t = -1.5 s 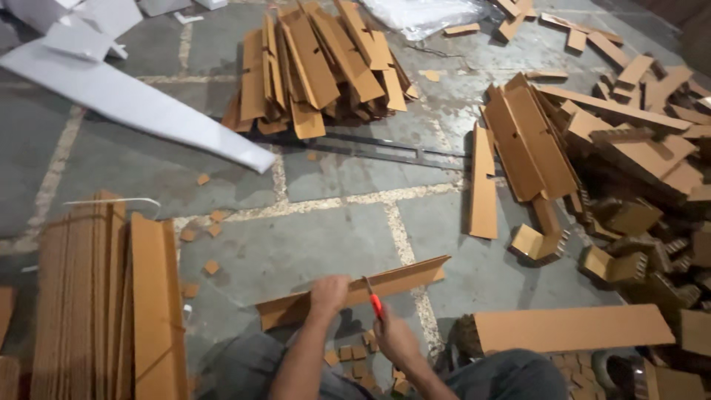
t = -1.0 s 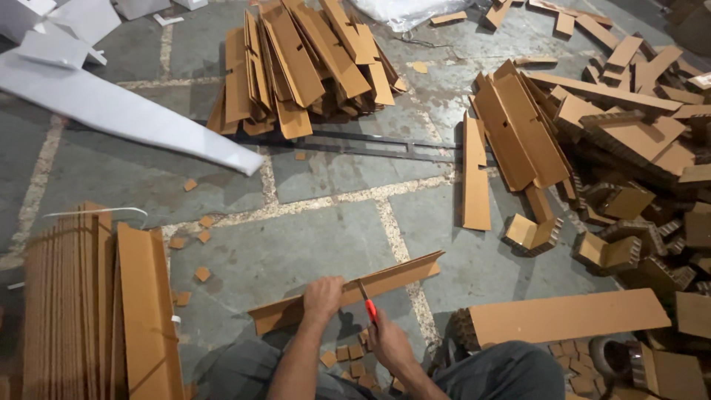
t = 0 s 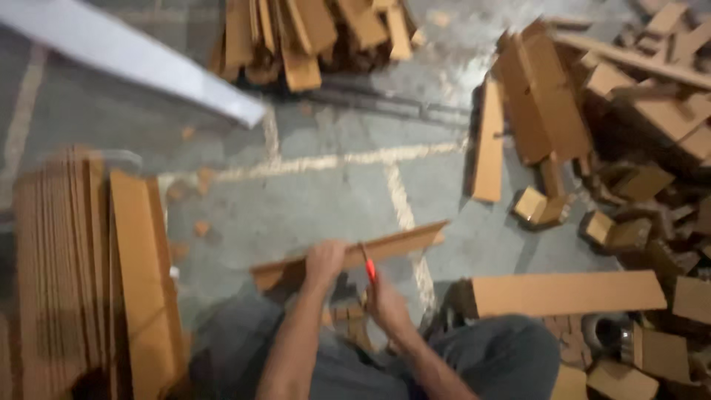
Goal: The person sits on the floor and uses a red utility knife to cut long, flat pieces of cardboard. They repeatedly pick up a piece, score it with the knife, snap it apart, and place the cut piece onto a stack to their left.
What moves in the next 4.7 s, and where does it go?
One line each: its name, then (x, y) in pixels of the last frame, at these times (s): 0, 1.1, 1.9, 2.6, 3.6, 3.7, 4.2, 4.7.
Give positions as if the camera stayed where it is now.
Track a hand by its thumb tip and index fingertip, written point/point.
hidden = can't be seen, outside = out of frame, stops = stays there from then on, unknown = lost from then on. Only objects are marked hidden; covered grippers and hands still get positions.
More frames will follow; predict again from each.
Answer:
red utility knife: (371, 269) (350, 247) (367, 274) (365, 258) (367, 300) (379, 312) (389, 330) (389, 330)
flat notched cardboard template strip: (352, 257) (351, 245) (344, 237) (348, 245) (350, 252) (352, 253) (354, 266) (355, 299)
folded cardboard strip: (352, 253) (352, 242) (345, 235) (349, 243) (350, 249) (352, 251) (354, 260) (363, 194)
left hand: (343, 250)/(343, 250) (340, 243)/(339, 245) (336, 239)/(335, 239) (341, 238)/(343, 239) (346, 247)/(344, 245) (346, 252)/(343, 248) (349, 289)/(351, 267) (368, 285)/(353, 259)
right hand: (368, 289)/(373, 277) (353, 260)/(358, 258) (369, 299)/(377, 285) (363, 275)/(373, 269) (374, 319)/(378, 312) (375, 319)/(372, 304) (362, 259)/(356, 255) (434, 255)/(432, 249)

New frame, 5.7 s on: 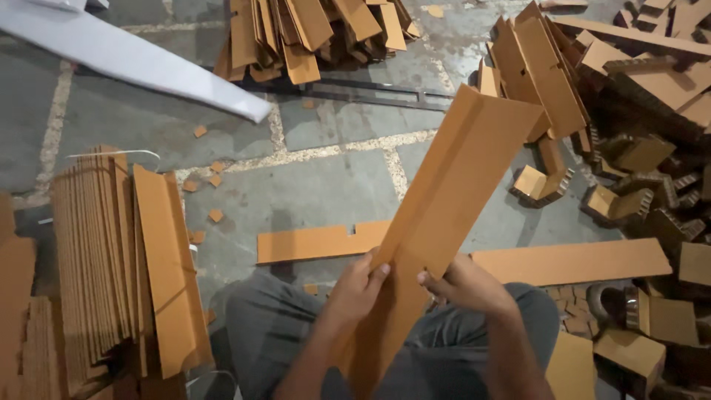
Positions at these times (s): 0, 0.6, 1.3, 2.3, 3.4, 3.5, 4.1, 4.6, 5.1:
flat notched cardboard template strip: (347, 240) (347, 240) (347, 240) (352, 251) (346, 258) (333, 258) (332, 225) (328, 226) (334, 230)
folded cardboard strip: (433, 228) (317, 224) (350, 14) (350, 14) hidden hidden hidden hidden hidden
folded cardboard strip: (171, 269) (171, 269) (171, 269) (146, 240) (265, 180) (293, 184) (331, 218) (329, 222) (335, 228)
left hand: (385, 265)/(388, 248) (321, 251)/(317, 235) (323, 283)/(305, 257) (180, 296)/(138, 298) (220, 234)/(215, 229) (241, 222)/(241, 214) (295, 240)/(285, 225) (257, 226)/(235, 214) (249, 229)/(240, 221)
right hand: (421, 277)/(421, 272) (390, 328)/(384, 311) (393, 111)/(400, 97) (382, 253)/(385, 226) (384, 249)/(380, 246) (372, 250)/(371, 247) (365, 219)/(361, 213) (416, 222)/(417, 212) (418, 222)/(427, 214)

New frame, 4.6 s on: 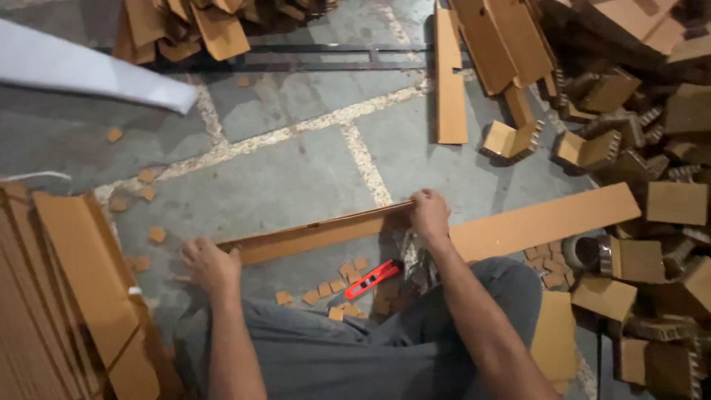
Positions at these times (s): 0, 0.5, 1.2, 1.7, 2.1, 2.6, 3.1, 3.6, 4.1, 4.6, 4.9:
red utility knife: (372, 280) (372, 280) (372, 280) (372, 280) (372, 280) (372, 280) (358, 256) (329, 241) (319, 220) (329, 245) (340, 238)
flat notched cardboard template strip: (319, 234) (325, 235) (325, 232) (333, 233) (333, 235) (332, 245) (325, 237) (314, 228) (313, 217) (317, 222) (313, 224)
folded cardboard strip: (319, 230) (324, 231) (329, 225) (336, 227) (337, 230) (334, 236) (328, 226) (323, 221) stops
left hand: (236, 248)/(208, 240) (227, 248)/(214, 241) (227, 242)/(217, 241) (232, 230)/(215, 227) (322, 229)/(323, 225) (324, 237)/(321, 235) (316, 227)/(316, 228) (312, 221)/(316, 221) (315, 220)/(316, 221) (315, 218)/(318, 217) (313, 222)/(319, 207)
right hand: (412, 211)/(411, 199) (411, 208)/(420, 198) (413, 206)/(423, 200) (417, 209)/(425, 203) (420, 208)/(428, 202) (383, 253)/(381, 238) (371, 269)/(371, 257) (342, 252)/(346, 236) (335, 236)/(341, 234) (345, 257)/(352, 250) (350, 254)/(358, 246)

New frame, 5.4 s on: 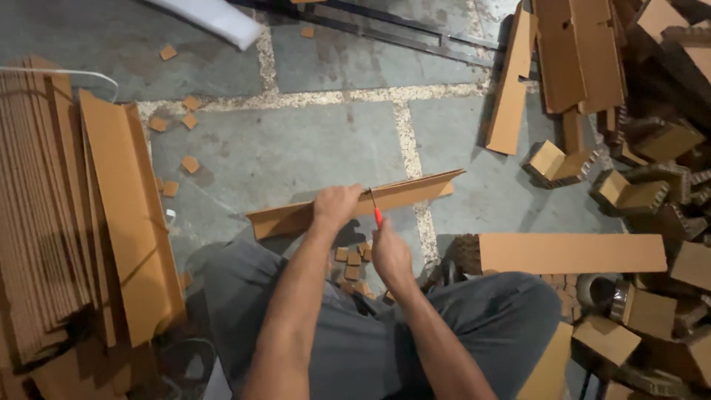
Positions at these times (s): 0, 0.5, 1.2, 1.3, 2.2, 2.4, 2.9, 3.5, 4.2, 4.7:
red utility knife: (378, 214) (367, 196) (386, 297) stops
flat notched cardboard template strip: (360, 202) (355, 200) (364, 227) (366, 231) (354, 272) stops
folded cardboard strip: (360, 199) (355, 196) (366, 223) (368, 226) (378, 146) (466, 188) (463, 246) (446, 231) (343, 147) outside
left hand: (354, 194)/(354, 193) (353, 195)/(355, 192) (354, 228)/(360, 207) (352, 234)/(359, 209) (387, 242)/(375, 208) (381, 230)/(386, 216) (409, 262)/(417, 249) (385, 247)/(384, 239) (306, 268)/(293, 229) (292, 252)/(267, 229)
right hand: (376, 232)/(383, 228) (369, 209)/(375, 206) (377, 226)/(374, 210) (376, 222)/(370, 207) (430, 228)/(428, 216) (430, 252)/(427, 238) (430, 274)/(428, 244) (445, 257)/(435, 256) (384, 266)/(375, 265) (364, 190)/(370, 169)

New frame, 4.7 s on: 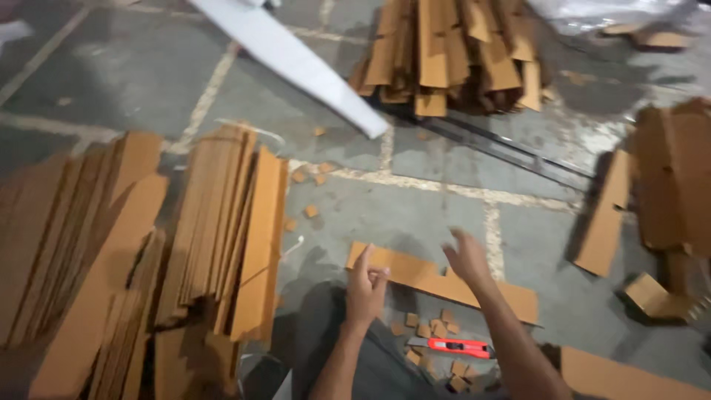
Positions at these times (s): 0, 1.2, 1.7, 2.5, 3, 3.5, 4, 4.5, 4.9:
flat notched cardboard template strip: (442, 283) (441, 282) (460, 255) (443, 271) (446, 273) (455, 266) (461, 264) stops
folded cardboard strip: (259, 244) (434, 220) (443, 260) (436, 269) (438, 272) (430, 272) stops
left hand: (382, 266)/(367, 243) (386, 222)/(397, 216) (404, 265)/(402, 249) (358, 240)/(345, 231) (356, 241)/(342, 231) (352, 241)/(339, 230) (352, 239)/(337, 229) (360, 231)/(341, 226) (422, 269)/(416, 257)
right hand: (447, 240)/(456, 224) (469, 291)/(473, 287) (472, 273)/(470, 265) (516, 289)/(539, 283) (518, 289)/(526, 289) (538, 294)/(534, 292) stops

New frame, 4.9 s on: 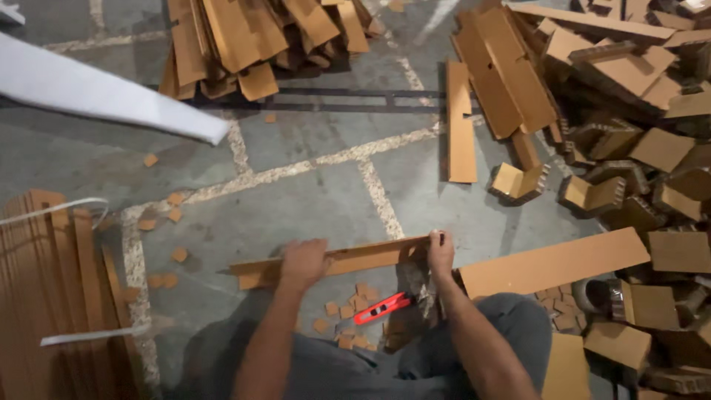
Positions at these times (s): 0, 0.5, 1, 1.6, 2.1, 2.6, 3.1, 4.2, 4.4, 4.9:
red utility knife: (381, 309) (381, 309) (367, 274) (347, 263) (346, 260) (340, 251) (369, 278) (347, 236) (349, 245) (372, 329)
flat notched cardboard template strip: (339, 260) (337, 259) (338, 259) (336, 246) (336, 244) (336, 248) (339, 253) (335, 240) (334, 247) (351, 279)
folded cardboard strip: (339, 257) (336, 257) (338, 255) (336, 243) (335, 241) (336, 245) (339, 250) (334, 237) (333, 244) (351, 275)
left hand: (327, 260)/(318, 250) (324, 255)/(322, 252) (325, 254)/(327, 254) (324, 244)/(324, 245) (323, 243)/(324, 244) (325, 244)/(325, 246) (329, 247)/(334, 239) (333, 237)/(336, 235) (333, 240)/(336, 238) (344, 270)/(345, 267)
right hand: (435, 227)/(437, 227) (376, 296)/(371, 281) (371, 293)/(374, 279) (349, 280)/(355, 265) (348, 278)/(355, 270) (342, 264)/(350, 260) (368, 293)/(376, 285) (350, 252)/(356, 248) (354, 263)/(361, 259) (369, 319)/(365, 308)

